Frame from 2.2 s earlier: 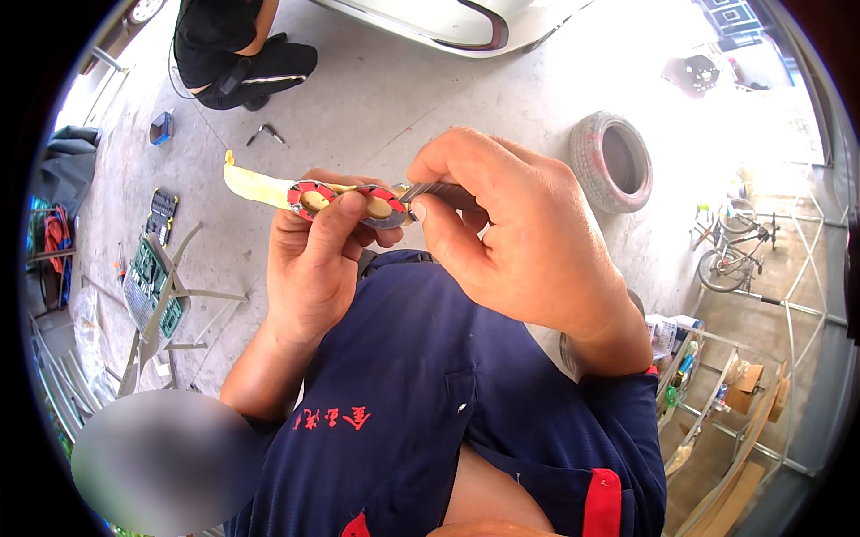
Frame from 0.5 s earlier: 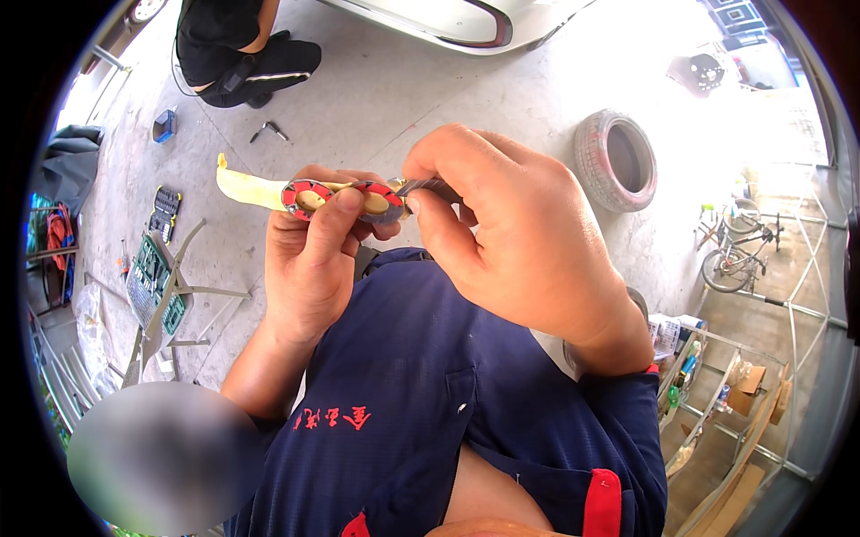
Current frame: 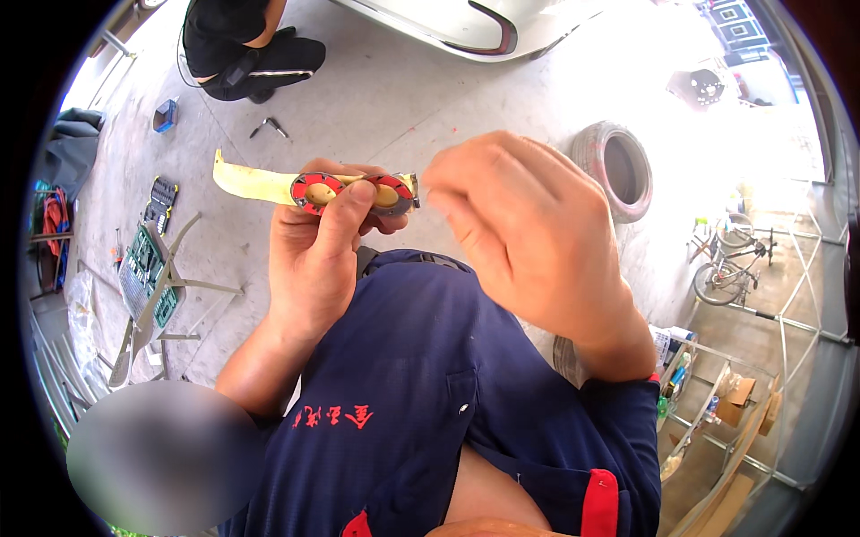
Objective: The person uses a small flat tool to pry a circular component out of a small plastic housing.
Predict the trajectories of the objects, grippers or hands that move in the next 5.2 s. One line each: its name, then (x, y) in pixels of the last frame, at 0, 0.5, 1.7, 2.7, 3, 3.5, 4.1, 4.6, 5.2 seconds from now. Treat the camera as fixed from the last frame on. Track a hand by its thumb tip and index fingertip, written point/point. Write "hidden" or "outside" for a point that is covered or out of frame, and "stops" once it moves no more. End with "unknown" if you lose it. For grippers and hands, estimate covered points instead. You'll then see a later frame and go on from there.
small flat metal blade: (439, 182) (438, 177) (431, 176) (427, 173) (423, 172) (419, 168) (453, 196) (480, 220) (551, 175)
right hand: (443, 202)/(437, 189) (437, 191)/(451, 179) (430, 188)/(445, 181) (436, 179)/(435, 167) (432, 186)/(452, 178) (431, 173)/(434, 163) (452, 201)/(456, 194) (487, 220)/(490, 216) (532, 178)/(516, 160)

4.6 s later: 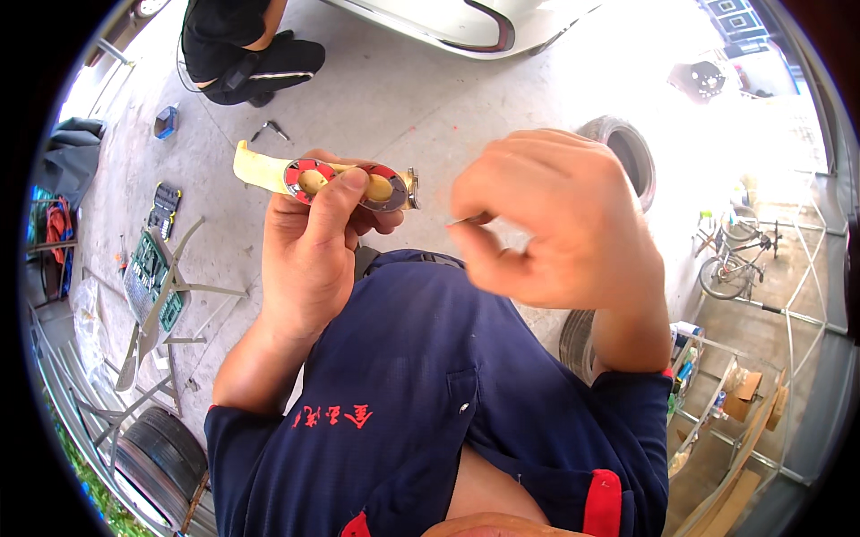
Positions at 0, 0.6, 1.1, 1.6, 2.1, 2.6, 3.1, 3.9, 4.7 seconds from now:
ring emblem with red backing and yellow tape: (336, 184) (344, 190) (342, 206) (339, 209) (338, 207) (337, 206) (333, 211) hidden (318, 213)
small flat metal blade: (470, 220) (545, 172) (450, 189) (438, 200) (439, 195) (438, 193) (434, 197) (429, 202) hidden
left hand: (348, 174)/(368, 178) (347, 187)/(370, 178) (368, 206)/(389, 192) (371, 213)/(392, 201) (370, 208)/(391, 197) stops
right hand: (478, 219)/(479, 215) (525, 176)/(508, 158) (465, 198)/(431, 178) (451, 212)/(432, 199) (454, 205)/(431, 196) (452, 201)/(423, 188) (448, 206)/(420, 193) (445, 211)/(416, 197) (431, 223)/(418, 211)

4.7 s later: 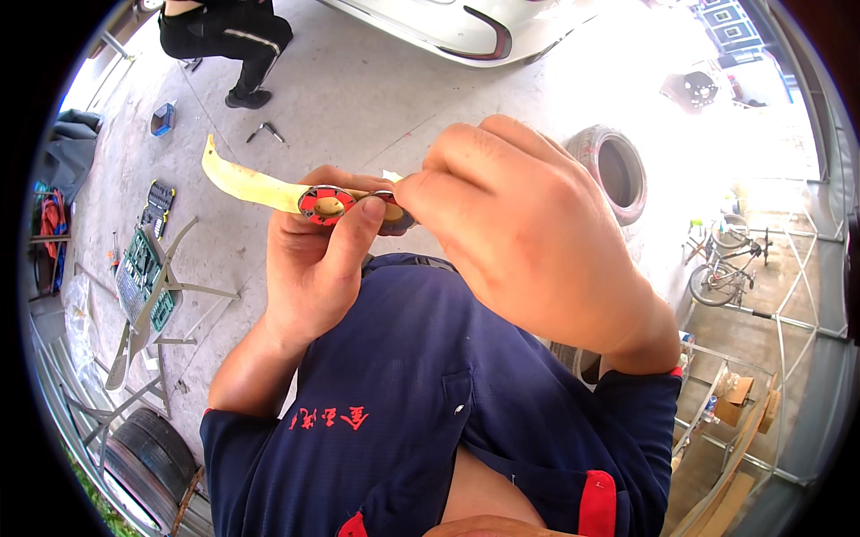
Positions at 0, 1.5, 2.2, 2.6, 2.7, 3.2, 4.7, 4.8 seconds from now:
ring emblem with red backing and yellow tape: (331, 204) (329, 201) (330, 207) (331, 199) (332, 199) (327, 206) (330, 173) (336, 177)
small flat metal blade: hidden hidden (420, 178) (409, 183) (412, 182) hidden (488, 144) (509, 120)
left hand: (373, 202)/(391, 189) (369, 196)/(388, 183) (374, 197)/(391, 186) (371, 193)/(389, 184) (372, 194)/(390, 184) (368, 199)/(386, 188) (348, 163)/(366, 168) (343, 166)/(365, 170)
right hand: (443, 217)/(432, 204) (430, 189)/(421, 172) (433, 189)/(435, 180) (430, 183)/(425, 171) (432, 184)/(427, 172) (422, 194)/(418, 178) (473, 163)/(482, 152) (491, 142)/(494, 136)

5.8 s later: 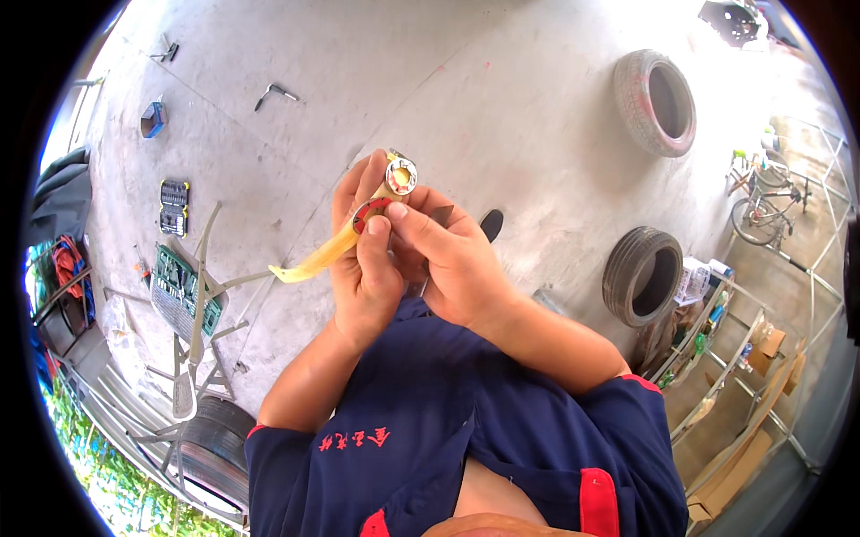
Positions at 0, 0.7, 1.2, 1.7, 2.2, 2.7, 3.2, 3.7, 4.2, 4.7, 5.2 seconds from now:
ring emblem with red backing and yellow tape: (368, 215) (510, 217) (635, 271) (646, 309) (637, 337) (626, 338) (623, 340) (621, 337) (617, 347) (617, 347) (607, 341)
small flat metal blade: (604, 268) (573, 248) (667, 304) (672, 325) (676, 349) (665, 362) (659, 361) (659, 361) (655, 367) (640, 370) (664, 364)
left hand: (373, 219)/(374, 161) (499, 250)/(508, 227) (614, 294)/(620, 288) (632, 336)/(632, 327) (622, 359)/(627, 355) (612, 363)/(609, 366) (610, 365)/(601, 376) (605, 361)/(603, 373) (605, 369)/(595, 383) (607, 368)/(601, 381) (601, 360)/(597, 366)
right hand: (403, 199)/(390, 205) (530, 266)/(533, 250) (642, 316)/(647, 293) (704, 317)/(665, 311) (661, 375)/(662, 357) (655, 380)/(655, 366) (652, 378)/(651, 368) (652, 378)/(651, 369) (650, 386)/(642, 377) (643, 373)/(657, 373) (661, 376)/(665, 366)

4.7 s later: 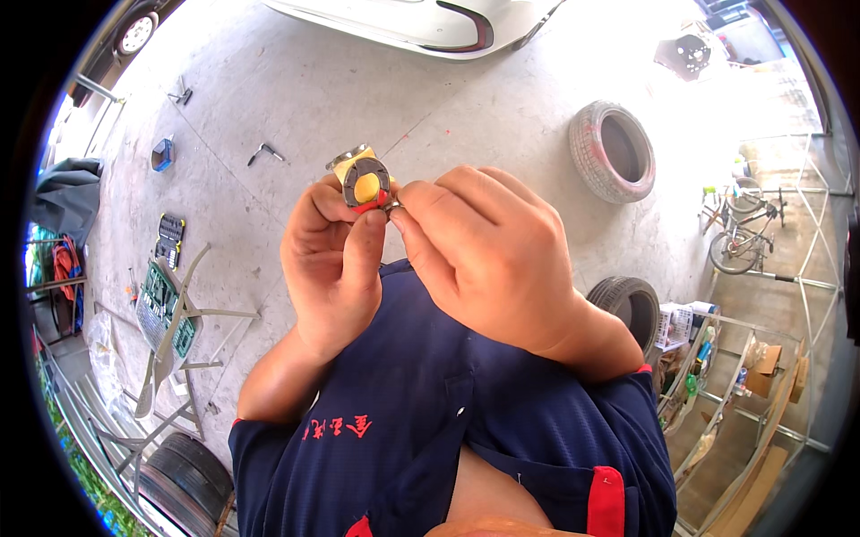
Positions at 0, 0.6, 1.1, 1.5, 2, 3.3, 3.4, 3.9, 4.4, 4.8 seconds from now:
ring emblem with red backing and yellow tape: (363, 183) (357, 181) (354, 178) (356, 175) (358, 175) (381, 188) (378, 189) (385, 187) (382, 192) (365, 189)
small flat metal blade: (394, 204) (408, 188) (402, 181) (403, 178) (405, 175) (479, 188) (468, 195) (452, 192) (457, 199) (428, 213)
left hand: (375, 217)/(364, 221) (368, 210)/(359, 209) (366, 210)/(357, 211) (366, 206)/(357, 208) (371, 205)/(359, 206) (358, 203)/(374, 202) (357, 205)/(373, 201) (383, 218)/(388, 217) (369, 222)/(378, 235) (357, 219)/(363, 236)
right hand: (415, 222)/(422, 213) (410, 201)/(423, 200) (403, 194)/(415, 194) (401, 192)/(416, 192) (398, 189)/(411, 182) (464, 193)/(454, 183) (443, 211)/(439, 197) (413, 208)/(415, 205) (417, 217)/(415, 201) (416, 221)/(427, 201)

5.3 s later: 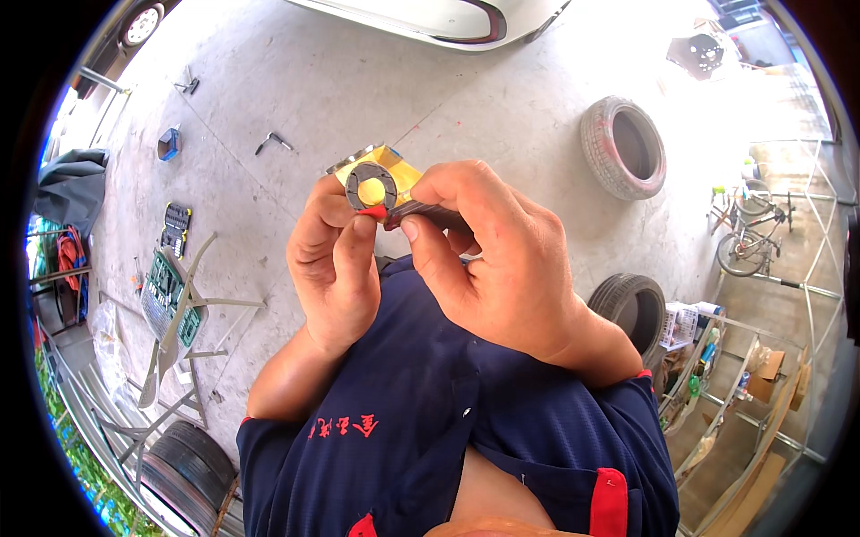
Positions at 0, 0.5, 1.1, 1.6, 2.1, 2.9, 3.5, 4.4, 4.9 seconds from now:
ring emblem with red backing and yellow tape: (372, 185) (376, 185) (373, 178) (374, 177) (376, 176) (377, 173) (371, 170) (295, 163) (284, 155)
small flat metal blade: (430, 212) (432, 213) (389, 208) (404, 205) (403, 199) (403, 192) (414, 193) (296, 197) hidden
left hand: (351, 221)/(370, 219) (358, 217)/(377, 218) (360, 206)/(361, 222) (355, 208)/(364, 222) (360, 205)/(367, 219) (364, 200)/(367, 216) (377, 202)/(371, 198) (295, 187)/(284, 180) (278, 176)/(274, 173)
right hand: (423, 217)/(427, 199) (424, 223)/(432, 203) (413, 229)/(412, 225) (419, 208)/(422, 197) (415, 207)/(420, 197) (412, 200)/(423, 191) (384, 192)/(423, 181) (304, 182)/(328, 184) (293, 170)/(316, 172)

